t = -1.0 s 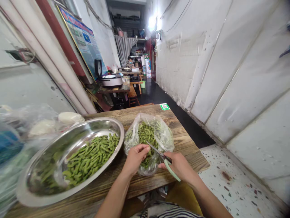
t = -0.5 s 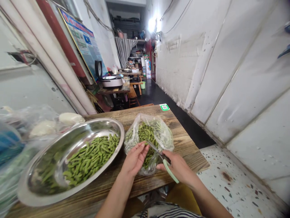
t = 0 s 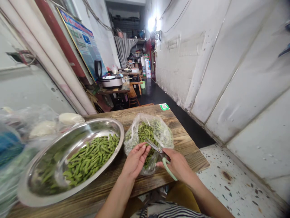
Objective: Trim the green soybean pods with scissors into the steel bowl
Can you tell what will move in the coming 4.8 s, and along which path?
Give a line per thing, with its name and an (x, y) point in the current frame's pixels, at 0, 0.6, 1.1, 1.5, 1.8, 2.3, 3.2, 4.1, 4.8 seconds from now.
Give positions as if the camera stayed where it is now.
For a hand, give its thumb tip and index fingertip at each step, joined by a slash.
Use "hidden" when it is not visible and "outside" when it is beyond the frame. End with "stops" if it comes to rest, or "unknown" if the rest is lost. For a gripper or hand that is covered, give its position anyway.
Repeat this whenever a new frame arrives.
green soybean pod: (146, 145) (112, 139) hidden hidden hidden hidden hidden hidden hidden
left hand: (145, 147)/(145, 143) (109, 139)/(109, 136) (144, 146)/(146, 149) (146, 150)/(146, 148) (147, 146)/(147, 143) (150, 149)/(150, 149) (145, 143)/(144, 143) (147, 147)/(146, 150) (139, 143)/(142, 141)
right hand: (158, 161)/(161, 155) (161, 158)/(166, 157) (161, 161)/(165, 158) (161, 161)/(164, 159) (160, 163)/(164, 159) (160, 163)/(162, 156) (158, 166)/(160, 158) (157, 165)/(162, 164) (161, 160)/(166, 159)

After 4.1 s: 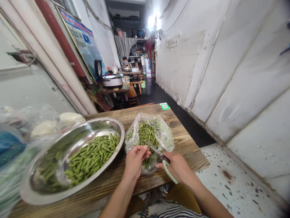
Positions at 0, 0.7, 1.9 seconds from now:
left hand: (148, 146)/(146, 149) (139, 142)/(143, 141) (151, 146)/(150, 142)
right hand: (158, 164)/(163, 163) (161, 159)/(166, 158) (159, 162)/(165, 160)

